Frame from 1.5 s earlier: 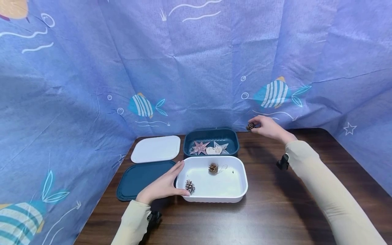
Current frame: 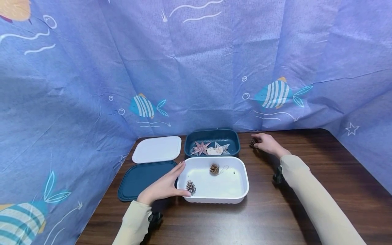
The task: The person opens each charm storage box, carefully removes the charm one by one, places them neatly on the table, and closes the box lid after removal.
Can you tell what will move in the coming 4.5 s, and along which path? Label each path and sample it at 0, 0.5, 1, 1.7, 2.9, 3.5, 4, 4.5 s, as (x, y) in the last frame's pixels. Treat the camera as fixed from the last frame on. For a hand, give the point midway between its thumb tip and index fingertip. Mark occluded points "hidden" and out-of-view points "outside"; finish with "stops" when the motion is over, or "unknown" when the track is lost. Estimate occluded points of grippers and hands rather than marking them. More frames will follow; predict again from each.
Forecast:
right hand: (254, 140) (256, 140) (256, 138) (238, 128) (195, 170) (192, 185) (190, 191) (187, 191)

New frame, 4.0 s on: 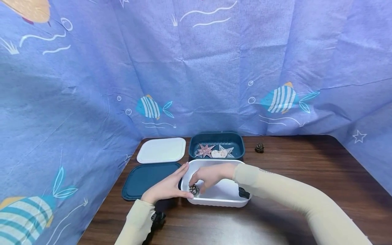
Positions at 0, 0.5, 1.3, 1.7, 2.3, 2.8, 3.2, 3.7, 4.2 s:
white-tipped pine cone ornament: (194, 190) (193, 188) (195, 184) (202, 176) (224, 148) (257, 139) (265, 145) (265, 156) (265, 160)
right hand: (194, 192) (192, 192) (194, 189) (200, 179) (224, 151) (257, 141) (266, 147) (264, 158) (264, 162)

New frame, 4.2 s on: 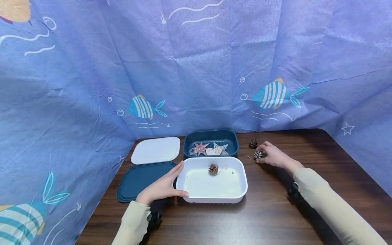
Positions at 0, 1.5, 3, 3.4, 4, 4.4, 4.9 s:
right hand: (258, 158) (259, 157) (211, 152) (208, 166) (212, 174) stops

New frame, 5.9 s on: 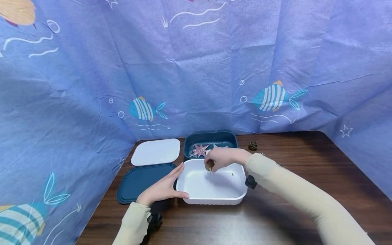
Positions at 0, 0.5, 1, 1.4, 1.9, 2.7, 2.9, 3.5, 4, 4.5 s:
brown pine cone ornament: (209, 165) (221, 145) (243, 136) (257, 139) (266, 153) (266, 168) (266, 171) (264, 174) stops
right hand: (210, 172) (219, 149) (240, 138) (255, 142) (263, 156) (263, 172) (263, 174) (262, 178) stops

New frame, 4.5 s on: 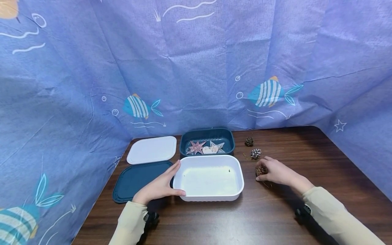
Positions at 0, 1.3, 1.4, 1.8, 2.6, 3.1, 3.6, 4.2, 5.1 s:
right hand: (257, 175) (252, 155) (251, 152) (243, 142) (228, 126) (220, 121) (214, 120) (213, 129) (212, 144)

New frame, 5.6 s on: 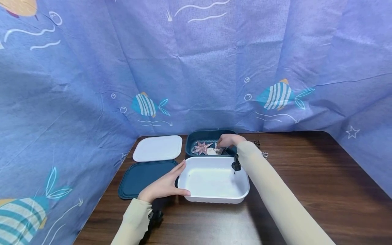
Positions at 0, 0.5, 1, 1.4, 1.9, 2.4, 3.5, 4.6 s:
white heart-shaped ornament: (213, 152) (212, 152) (211, 151) (209, 151) (205, 151) (202, 150) (223, 130) (270, 117)
right hand: (216, 147) (216, 148) (215, 148) (211, 148) (207, 147) (207, 147) (227, 124) (279, 111)

